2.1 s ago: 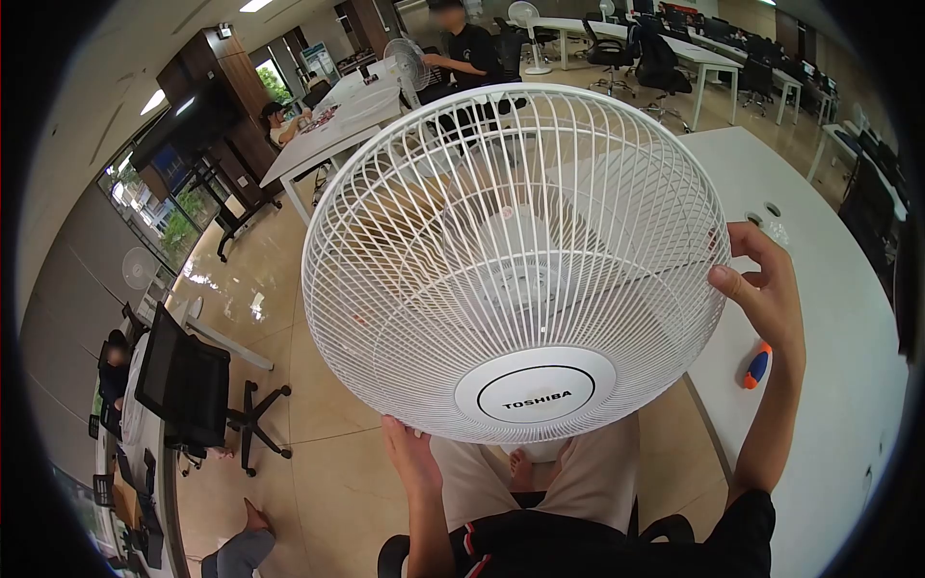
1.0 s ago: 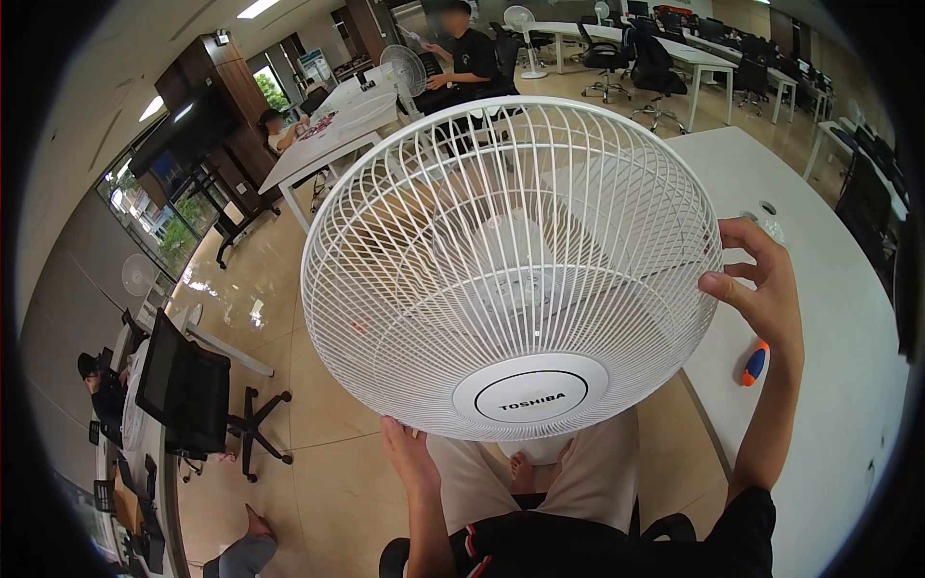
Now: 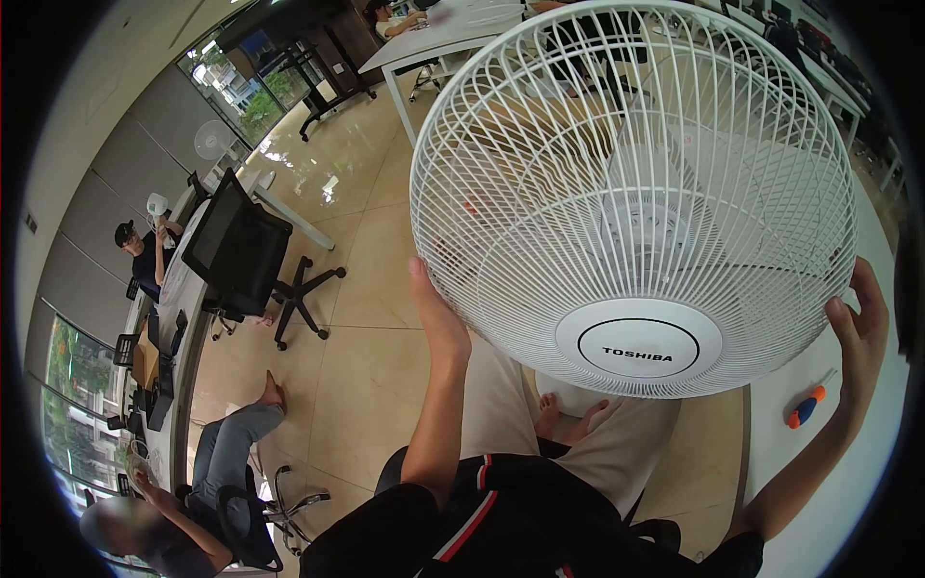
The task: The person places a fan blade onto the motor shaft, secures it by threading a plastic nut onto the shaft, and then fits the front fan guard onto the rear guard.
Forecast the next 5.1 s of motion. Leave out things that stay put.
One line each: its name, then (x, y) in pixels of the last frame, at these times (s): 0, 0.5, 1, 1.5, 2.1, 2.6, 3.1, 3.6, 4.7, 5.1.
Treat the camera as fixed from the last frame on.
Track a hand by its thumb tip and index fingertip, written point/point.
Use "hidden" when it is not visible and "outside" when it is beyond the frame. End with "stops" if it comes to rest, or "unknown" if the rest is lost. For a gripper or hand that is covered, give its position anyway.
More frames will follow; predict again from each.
white Toshiba front fan guard: (633, 220) (630, 221) (628, 222) (627, 224) (630, 225) (639, 215) (667, 212) (666, 211) (671, 222) (671, 226)
left hand: (407, 258)/(435, 231) (407, 247)/(437, 219) (412, 246)/(439, 219) (422, 247)/(440, 220) (427, 247)/(443, 226) (422, 251)/(441, 225) (434, 251)/(458, 225) (421, 264)/(444, 232) (420, 294)/(434, 262) (424, 298)/(434, 267)
right hand: (829, 302)/(839, 257) (841, 295)/(832, 258) (854, 280)/(827, 245) (856, 285)/(831, 251) (855, 288)/(834, 254) (851, 279)/(828, 247) (851, 268)/(816, 238) (856, 262)/(824, 233) (841, 260)/(840, 236) (842, 262)/(839, 237)

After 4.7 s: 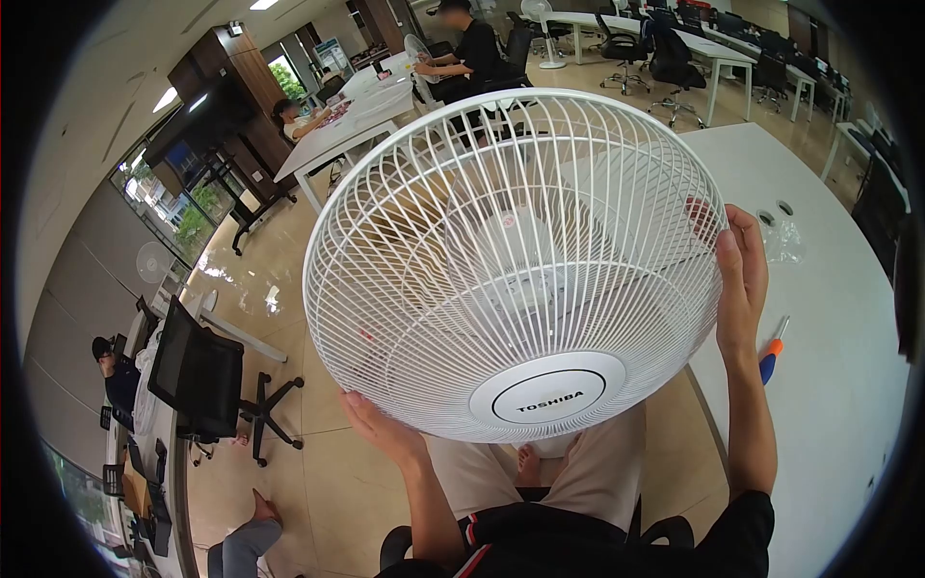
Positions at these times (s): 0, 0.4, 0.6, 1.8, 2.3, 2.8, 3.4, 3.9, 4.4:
white Toshiba front fan guard: (522, 279) (524, 282) (524, 283) (506, 304) (510, 307) (524, 320) (528, 329) stops
left hand: (345, 394)/(353, 364) (349, 396)/(355, 367) (350, 395)/(357, 368) (358, 397)/(373, 369) (373, 381)/(383, 354) (375, 349)/(389, 323) (374, 370)/(387, 342) (407, 401)/(418, 370) (416, 400)/(427, 371)
right hand: (719, 233)/(716, 209) (720, 234)/(715, 211) (723, 236)/(715, 210) (753, 225)/(733, 205) (751, 227)/(728, 206) (749, 254)/(721, 227) (696, 353)/(679, 326) (685, 356)/(668, 327) (684, 356)/(666, 327)

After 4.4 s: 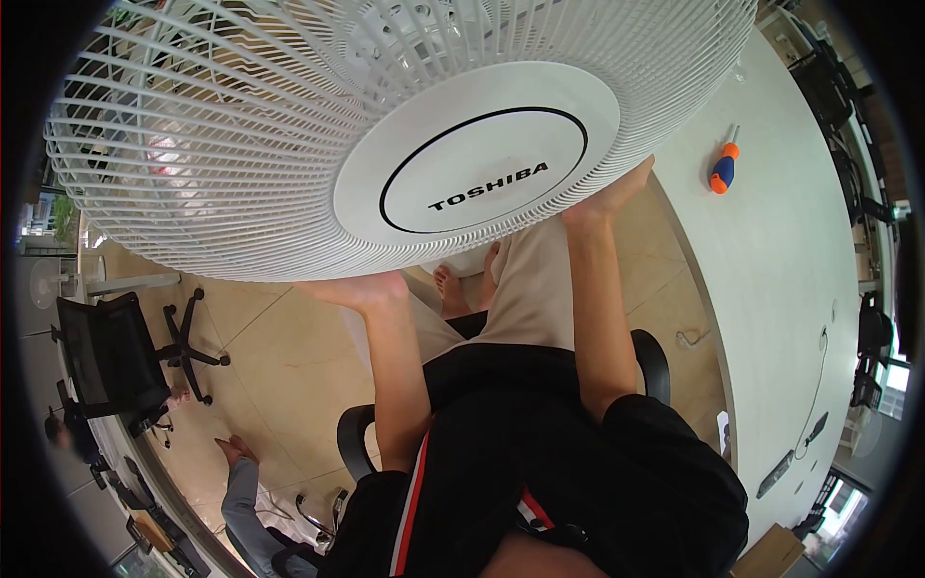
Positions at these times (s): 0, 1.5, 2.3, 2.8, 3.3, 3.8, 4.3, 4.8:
white Toshiba front fan guard: (422, 104) (406, 25) (396, 20) (392, 12) (393, 15) (391, 18) (387, 16) (381, 42)
left hand: (283, 255)/(289, 209) (249, 247)/(258, 194) (237, 228)/(250, 182) (205, 254)/(209, 206) (233, 252)/(206, 236) (229, 263)/(208, 241) (222, 270)/(210, 233) (193, 280)/(211, 225)
right hand: (647, 136)/(615, 99) (638, 166)/(611, 131) (621, 156)/(591, 124) (666, 133)/(630, 98) (660, 127)/(625, 90) (654, 125)/(622, 92) (647, 124)/(621, 95) (642, 124)/(614, 94)

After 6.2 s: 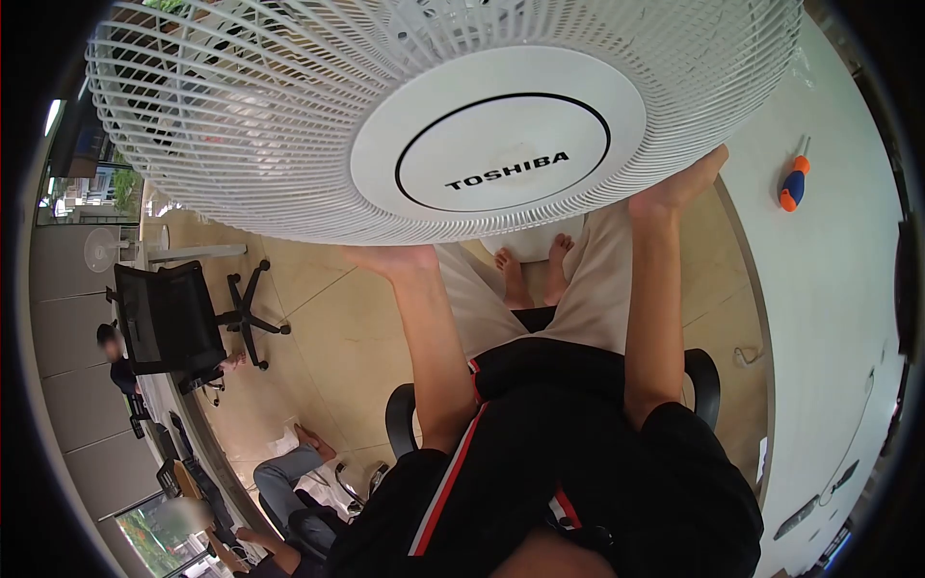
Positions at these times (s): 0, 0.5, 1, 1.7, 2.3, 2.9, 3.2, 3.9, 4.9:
white Toshiba front fan guard: (462, 84) (459, 65) (456, 4) (458, 5) (452, 8) (459, 13) (456, 11) (459, 9) outside
left hand: (326, 214)/(345, 165) (300, 245)/(312, 190) (260, 235)/(271, 192) (254, 238)/(269, 193) (269, 234)/(283, 191) (295, 234)/(323, 200) (291, 236)/(324, 206) (300, 238)/(330, 221) (297, 247)/(326, 215)
right hand: (713, 131)/(683, 96) (728, 143)/(696, 102) (745, 138)/(708, 92) (754, 150)/(724, 107) (748, 167)/(725, 127) (713, 169)/(696, 123) (715, 173)/(697, 125) (714, 158)/(707, 141) (751, 162)/(738, 123)

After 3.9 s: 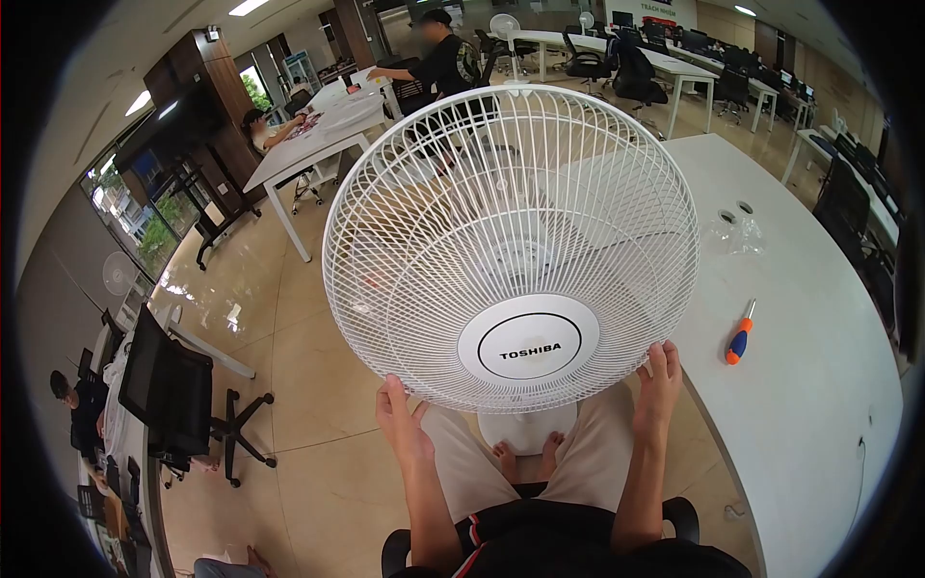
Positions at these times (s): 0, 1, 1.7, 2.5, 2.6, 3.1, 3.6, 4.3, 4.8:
white Toshiba front fan guard: (516, 260) (515, 255) (515, 258) (517, 259) (519, 259) (519, 260) (512, 260) (509, 283) (515, 299)
left hand: (388, 377)/(401, 375) (386, 382)/(402, 369) (390, 385)/(408, 379) (393, 388)/(406, 378) (394, 388)/(407, 378) (399, 387)/(412, 386) (403, 387)/(411, 385) (377, 388)/(395, 360) (405, 372)/(419, 343)
right hand: (654, 344)/(654, 334) (670, 339)/(669, 317) (669, 334)/(661, 317) (669, 334)/(662, 313) (669, 335)/(661, 314) (668, 334)/(664, 318) (671, 330)/(658, 322) (672, 329)/(657, 311) (667, 328)/(646, 306)

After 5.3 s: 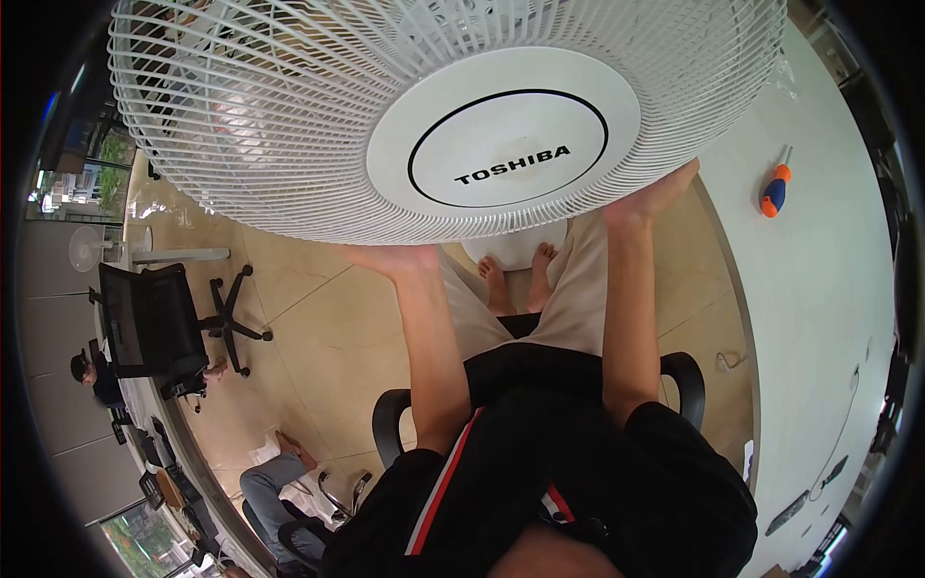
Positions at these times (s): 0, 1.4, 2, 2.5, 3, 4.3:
right hand: (692, 142)/(662, 103) (700, 146)/(666, 105) (689, 141)/(664, 105) (683, 144)/(660, 109) (673, 174)/(650, 134) (664, 161)/(643, 128)

